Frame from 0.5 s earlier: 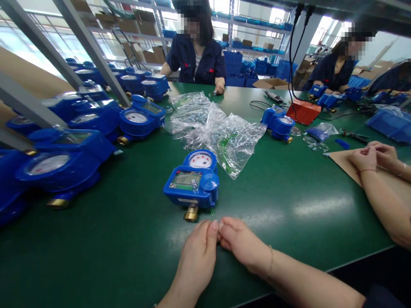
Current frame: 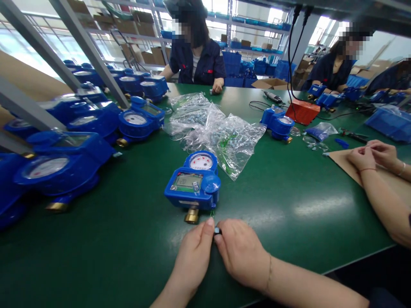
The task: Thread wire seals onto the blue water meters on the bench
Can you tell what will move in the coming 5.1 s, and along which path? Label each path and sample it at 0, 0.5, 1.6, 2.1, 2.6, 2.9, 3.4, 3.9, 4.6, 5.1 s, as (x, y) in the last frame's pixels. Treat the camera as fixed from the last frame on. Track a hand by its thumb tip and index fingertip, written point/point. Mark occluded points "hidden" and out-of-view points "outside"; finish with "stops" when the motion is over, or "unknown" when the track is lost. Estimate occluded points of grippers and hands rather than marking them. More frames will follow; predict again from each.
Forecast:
wire seal with light blue tab: (216, 230) (216, 225) (212, 223) (216, 222) (208, 222) (198, 231) (207, 233) (206, 233) (210, 228) (206, 222)
right hand: (218, 236)/(218, 240) (220, 229)/(222, 240) (214, 227)/(212, 232) (222, 224)/(221, 229) (215, 219)/(216, 228) (206, 225)/(208, 236) (213, 244)/(211, 239) (213, 241)/(211, 236) (212, 232)/(211, 235) (208, 222)/(211, 230)

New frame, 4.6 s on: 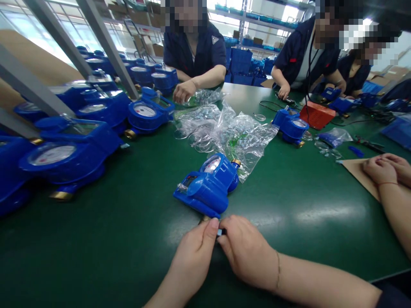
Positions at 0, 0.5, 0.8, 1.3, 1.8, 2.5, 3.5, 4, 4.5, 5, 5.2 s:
blue water meter: (208, 186) (208, 186) (208, 186) (206, 189) (242, 187) (258, 175) (258, 181) stops
wire seal with light blue tab: hidden hidden hidden hidden hidden (300, 183) (304, 169) (309, 205) (282, 222) (273, 206) (273, 206)
left hand: (219, 222)/(222, 240) (216, 214)/(216, 236) (193, 217)/(195, 227) (193, 209)/(183, 186) (240, 209)/(238, 193) (269, 199)/(277, 181) (293, 221)/(292, 211) (283, 245)/(285, 265) (257, 222)/(260, 232) (247, 211)/(251, 219) (248, 211)/(253, 217)
right hand: (221, 236)/(220, 239) (217, 225)/(220, 234) (226, 209)/(228, 227) (223, 139)/(226, 140) (249, 109)/(247, 117) (311, 182)/(309, 186) (302, 154)/(304, 159) (329, 210)/(333, 203) (296, 230)/(289, 222) (291, 199)/(288, 194) (289, 198)/(286, 193)

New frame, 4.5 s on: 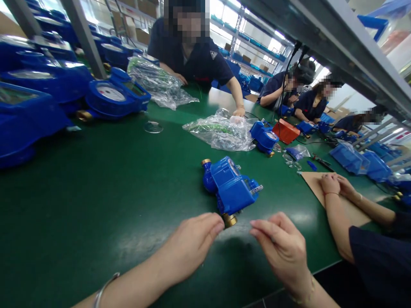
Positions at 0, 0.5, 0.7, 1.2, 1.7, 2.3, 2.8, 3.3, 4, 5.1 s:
wire seal with light blue tab: (245, 226) (239, 210) (239, 210) (240, 211) (239, 210) (224, 213) (240, 215) (246, 224) (233, 227) (229, 230)
left hand: (221, 225)/(223, 237) (213, 214)/(216, 223) (214, 214)/(219, 222) (214, 215)/(219, 223) (214, 216)/(218, 223) (210, 214)/(209, 219) (189, 223)/(184, 236) (192, 229)/(203, 247) (216, 232)/(212, 244) (218, 233)/(212, 246)
right hand: (256, 232)/(251, 225) (254, 202)/(252, 198) (253, 201)/(251, 197) (251, 200)/(250, 197) (250, 200)/(249, 198) (240, 213)/(230, 201) (256, 232)/(252, 229) (249, 233)/(248, 225) (238, 232)/(237, 221) (235, 238)/(232, 225)

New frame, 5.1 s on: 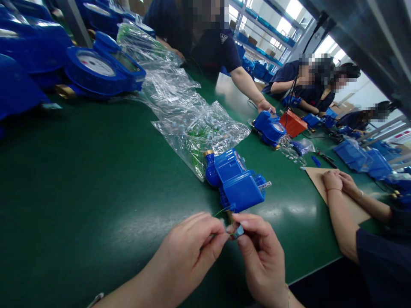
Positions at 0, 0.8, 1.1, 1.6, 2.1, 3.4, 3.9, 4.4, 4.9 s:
wire seal with light blue tab: (237, 231) (231, 240) (233, 236) (230, 239) (230, 237) (231, 245) stops
left hand: (224, 235)/(218, 249) (222, 226)/(224, 238) (220, 224)/(223, 236) (221, 233)/(227, 240) (227, 244)/(233, 240) (231, 250)/(237, 242) (232, 248)/(238, 241) (229, 240)/(216, 258) (231, 232)/(228, 258)
right hand: (243, 240)/(241, 227) (235, 247)/(233, 235) (237, 239)/(232, 229) (233, 242)/(232, 236) (233, 246)/(226, 250) (235, 257)/(228, 255) (235, 254)/(230, 256) (237, 250)/(235, 266) (236, 241)/(233, 267)

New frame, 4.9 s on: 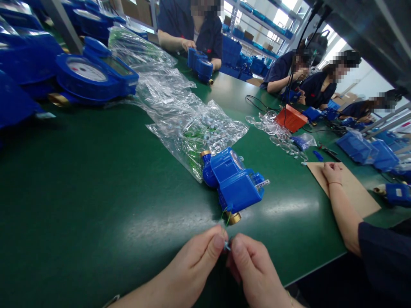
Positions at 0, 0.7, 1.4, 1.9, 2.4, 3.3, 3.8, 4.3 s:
wire seal with light blue tab: (227, 245) (233, 244) (229, 246) (228, 234) (226, 242) (227, 225) (226, 225) (228, 220)
left hand: (226, 235)/(225, 260) (224, 233)/(220, 260) (229, 242)/(229, 261) (229, 237)/(225, 258) (228, 231)/(225, 253) (229, 221)/(224, 243) (231, 214)/(224, 235) (234, 208)/(224, 231)
right hand: (233, 243)/(231, 269) (239, 255)/(233, 244) (236, 256)/(230, 262) (232, 256)/(226, 258) (230, 254)/(224, 249) (228, 233)/(225, 255) (230, 222)/(223, 243) (233, 218)/(224, 233)

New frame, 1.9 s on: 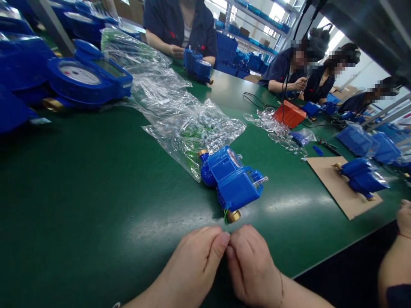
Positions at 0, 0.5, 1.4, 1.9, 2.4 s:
wire seal with light blue tab: (227, 233) (225, 240) (226, 224) (224, 224) (226, 218)
left hand: (228, 236)/(224, 257) (226, 230)/(224, 252) (227, 220)/(223, 242) (229, 212)/(223, 234) (231, 207)/(223, 230)
right hand: (231, 254)/(225, 256) (229, 253)/(223, 248) (227, 231)/(224, 254) (228, 220)/(222, 242) (231, 217)/(223, 231)

